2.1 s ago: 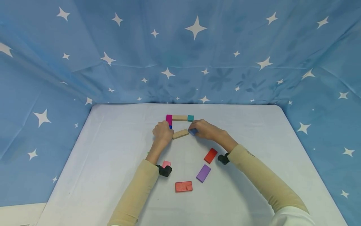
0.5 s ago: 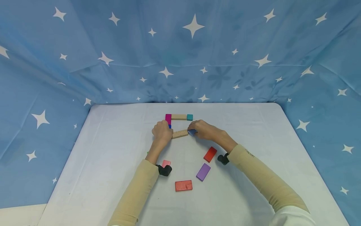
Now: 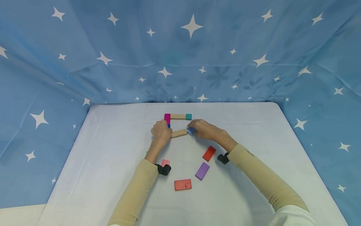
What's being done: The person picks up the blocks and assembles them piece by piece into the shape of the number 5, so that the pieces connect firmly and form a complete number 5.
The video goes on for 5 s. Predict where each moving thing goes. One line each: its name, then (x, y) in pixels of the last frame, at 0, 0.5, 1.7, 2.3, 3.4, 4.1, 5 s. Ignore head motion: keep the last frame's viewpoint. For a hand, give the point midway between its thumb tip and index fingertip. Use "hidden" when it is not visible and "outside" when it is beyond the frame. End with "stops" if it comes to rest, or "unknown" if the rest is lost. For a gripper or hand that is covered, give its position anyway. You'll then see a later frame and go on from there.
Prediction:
dark red rectangular block: (209, 153) (209, 153) (209, 153) (209, 154) (205, 153) (199, 145) (196, 141)
right hand: (194, 130) (199, 130) (211, 149) (212, 155) (206, 156) (201, 147) (198, 141)

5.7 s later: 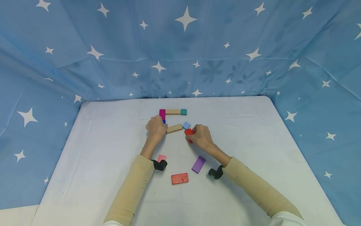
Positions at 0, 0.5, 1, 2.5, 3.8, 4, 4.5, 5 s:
purple rectangular block: (199, 164) (199, 164) (199, 164) (199, 164) (202, 162) (200, 161) (195, 154) (192, 150)
left hand: (166, 125) (166, 125) (165, 125) (186, 145) (203, 164) (201, 162) (197, 155) (195, 150)

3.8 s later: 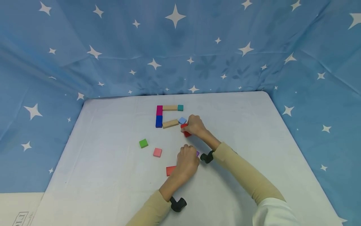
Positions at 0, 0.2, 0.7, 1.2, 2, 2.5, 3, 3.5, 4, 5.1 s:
purple rectangular block: (196, 155) (194, 154) (190, 148) (187, 144) stops
left hand: (197, 157) (195, 155) (192, 149) (189, 144) (189, 143) (188, 141) (189, 141) (190, 141) (187, 144) (181, 171)

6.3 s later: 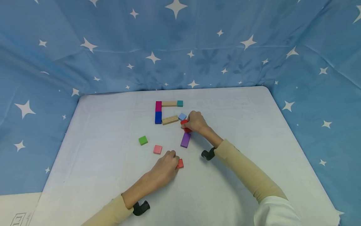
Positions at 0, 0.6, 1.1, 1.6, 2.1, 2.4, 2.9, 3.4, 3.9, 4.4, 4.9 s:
orange-red rectangular block: (179, 164) (178, 156) (176, 149) (176, 146) (176, 146) (176, 146) (176, 146) (173, 146) stops
left hand: (180, 166) (180, 158) (178, 151) (178, 148) (178, 147) (179, 147) (179, 147) (171, 146) (164, 149) stops

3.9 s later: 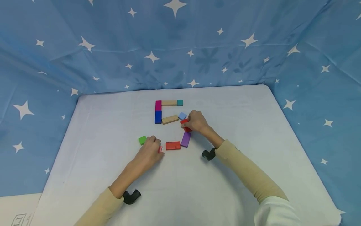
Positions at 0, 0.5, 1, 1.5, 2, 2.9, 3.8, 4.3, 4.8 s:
green square block: (143, 140) (143, 140) (143, 140) (143, 140) (143, 140) (143, 140) (144, 140) (145, 140) (151, 139)
left hand: (164, 149) (163, 151) (162, 149) (163, 146) (164, 146) (163, 143) (147, 140) (148, 141) (154, 140)

